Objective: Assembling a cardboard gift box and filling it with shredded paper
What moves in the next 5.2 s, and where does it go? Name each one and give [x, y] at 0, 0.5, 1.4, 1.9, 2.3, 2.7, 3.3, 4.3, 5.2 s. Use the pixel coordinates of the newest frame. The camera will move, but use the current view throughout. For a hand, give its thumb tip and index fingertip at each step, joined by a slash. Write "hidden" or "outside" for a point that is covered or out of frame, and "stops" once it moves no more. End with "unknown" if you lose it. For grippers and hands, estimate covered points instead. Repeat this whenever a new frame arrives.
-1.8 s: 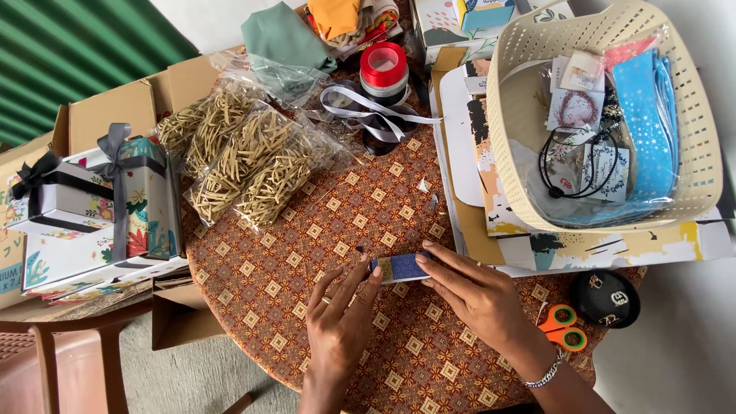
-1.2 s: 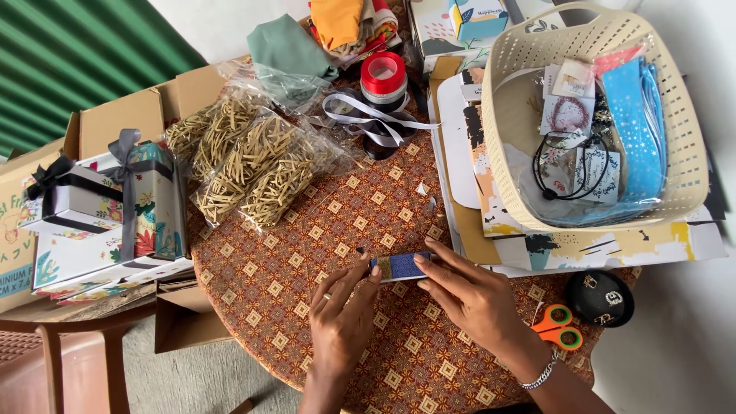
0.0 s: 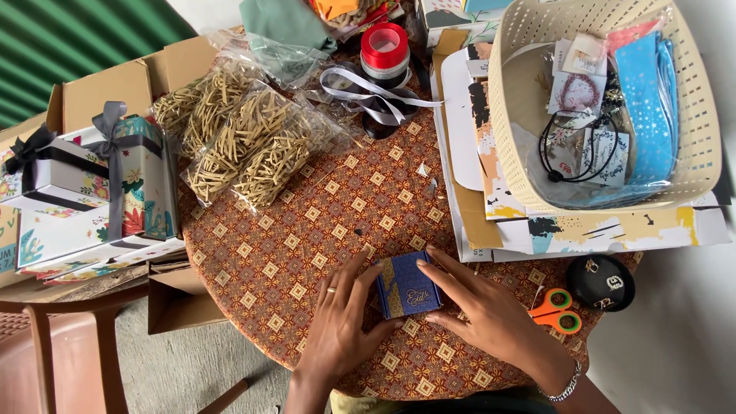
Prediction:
small blue and gold gift box: [408, 285] [409, 282] [410, 283] [407, 281] [408, 281] [408, 282] [408, 282] [396, 278] [348, 264]
left hand: [401, 324]/[377, 263] [409, 318]/[392, 261] [403, 315]/[393, 260] [410, 312]/[393, 261] [410, 311]/[393, 264] [412, 321]/[393, 263] [405, 318]/[392, 263] [392, 315]/[364, 254] [329, 287]/[318, 257]
right hand: [430, 321]/[421, 263] [428, 316]/[412, 262] [430, 314]/[414, 264] [424, 300]/[411, 263] [425, 303]/[414, 265] [425, 305]/[414, 263] [427, 303]/[414, 263] [423, 295]/[431, 241] [417, 294]/[416, 246]

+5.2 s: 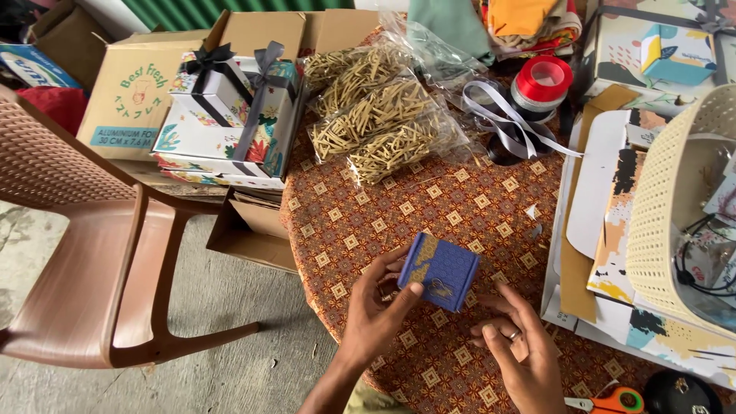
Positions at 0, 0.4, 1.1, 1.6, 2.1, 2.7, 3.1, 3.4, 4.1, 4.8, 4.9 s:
small blue and gold gift box: [438, 271] [338, 209] [220, 149] [223, 142] [224, 141] [227, 135] stops
left hand: [416, 285]/[408, 252] [317, 227]/[311, 203] [198, 155]/[190, 145] [196, 149]/[190, 147] [241, 155]/[199, 135] [245, 150]/[205, 131] [247, 150]/[205, 132] [247, 152]/[206, 133] [253, 155]/[208, 132] [259, 154]/[195, 127] [262, 152]/[204, 119]
right hand: [488, 330]/[500, 283] [482, 335]/[483, 298] [479, 329]/[476, 304] [475, 332]/[471, 305] [470, 335]/[469, 308] [467, 336]/[467, 309] stops

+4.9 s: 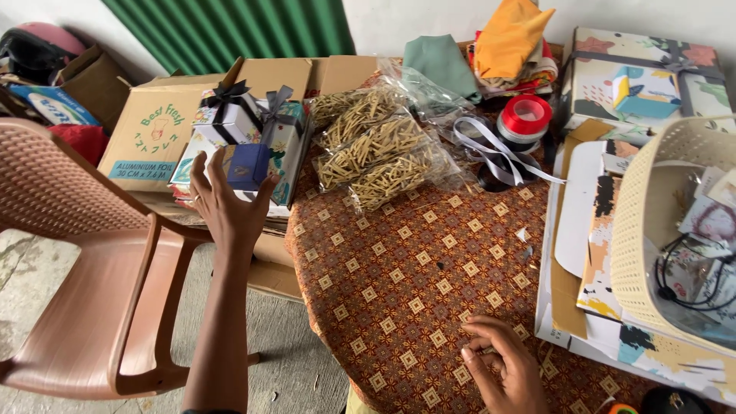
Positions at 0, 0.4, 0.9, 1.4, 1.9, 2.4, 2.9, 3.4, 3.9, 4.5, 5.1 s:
cream plastic basket of accessories: [683, 232] [683, 232] [683, 232] [683, 232] [683, 232] outside outside outside outside [693, 51] [693, 49]
left hand: [275, 179]/[224, 150] [362, 185]/[348, 154] [526, 258]/[536, 254] [527, 270]/[535, 270] [549, 295]/[558, 262] [553, 334]/[572, 288] stops
right hand: [466, 353]/[463, 329] [469, 348]/[463, 327] [477, 344]/[471, 327] [489, 343]/[483, 325] [658, 359]/[696, 353] [688, 335]/[730, 340] [728, 326]/outside outside [701, 120]/outside [658, 102]/[702, 79] [669, 101]/[714, 51]

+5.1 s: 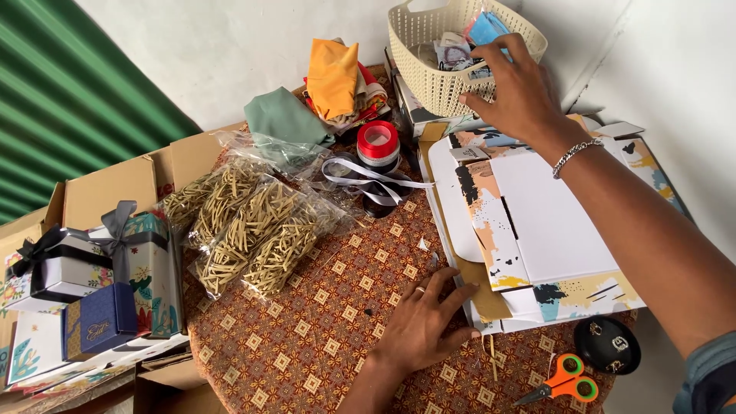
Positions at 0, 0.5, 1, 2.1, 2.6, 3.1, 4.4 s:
cream plastic basket of accessories: [462, 55] [464, 63] [476, 72] stops
flat patterned cardboard gift box: [552, 222] [552, 222] [583, 217] [580, 218] [598, 223] [618, 214] [585, 231]
left hand: [477, 333]/[474, 285] [481, 334]/[476, 284] [489, 332]/[481, 284] [509, 278]/[479, 241] [500, 288]/[474, 245] [487, 307]/[466, 271] [466, 285]/[458, 258]
right hand: [466, 100]/[475, 55] [509, 102]/[528, 54] [611, 182]/[626, 139] [655, 235]/[673, 206] [707, 238]/[717, 207] outside [718, 226]/[721, 200]

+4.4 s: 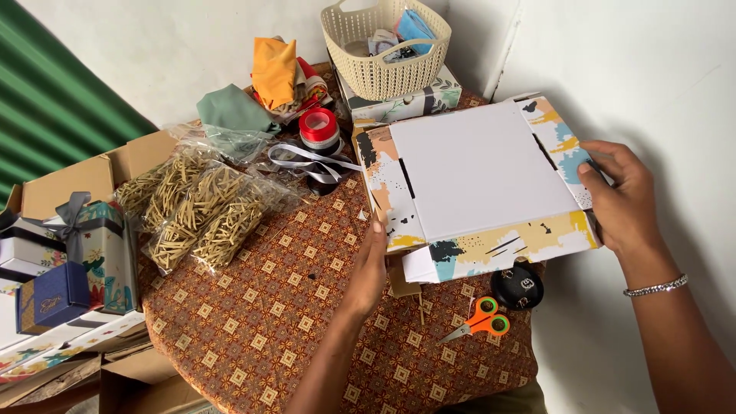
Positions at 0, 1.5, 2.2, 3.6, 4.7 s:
flat patterned cardboard gift box: [474, 178] [289, 246] [325, 331] [314, 319] [314, 319]
left hand: [374, 227]/[381, 214] [201, 364]/[184, 346] [221, 339]/[227, 316] [271, 330]/[268, 307] [324, 354]/[314, 305]
right hand: [581, 168]/[582, 148] [418, 240]/[423, 233] [418, 250]/[376, 233] [405, 218]/[388, 194] [401, 84]/[410, 52]

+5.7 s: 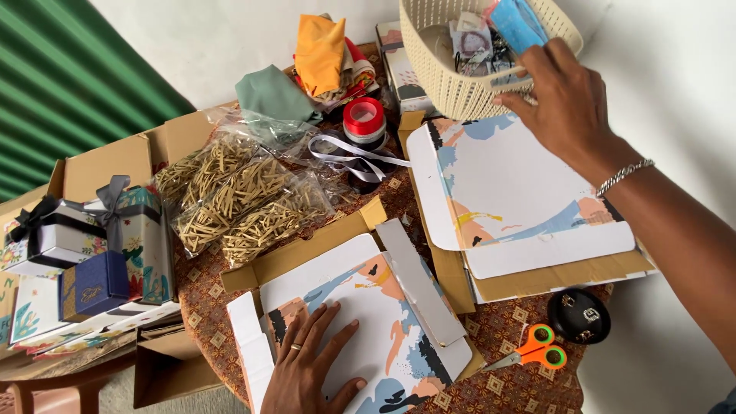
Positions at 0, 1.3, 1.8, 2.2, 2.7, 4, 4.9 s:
cream plastic basket of accessories: [485, 52] [554, 148] [533, 153] stops
flat patterned cardboard gift box: [351, 325] [351, 325] [351, 325] [351, 325] [348, 334] [347, 330] [337, 341]
left hand: [366, 378]/[356, 322] [364, 380]/[356, 326] [328, 368]/[318, 330] [286, 364]/[274, 336] [270, 369]/[260, 344] [266, 378]/[246, 351] [237, 396]/[213, 362]
right hand: [497, 101]/[524, 72] [574, 231]/[602, 224] [577, 249]/[615, 204] [524, 284]/[557, 240] [421, 343]/[421, 306] [447, 313]/[427, 295] [428, 362]/[427, 300]

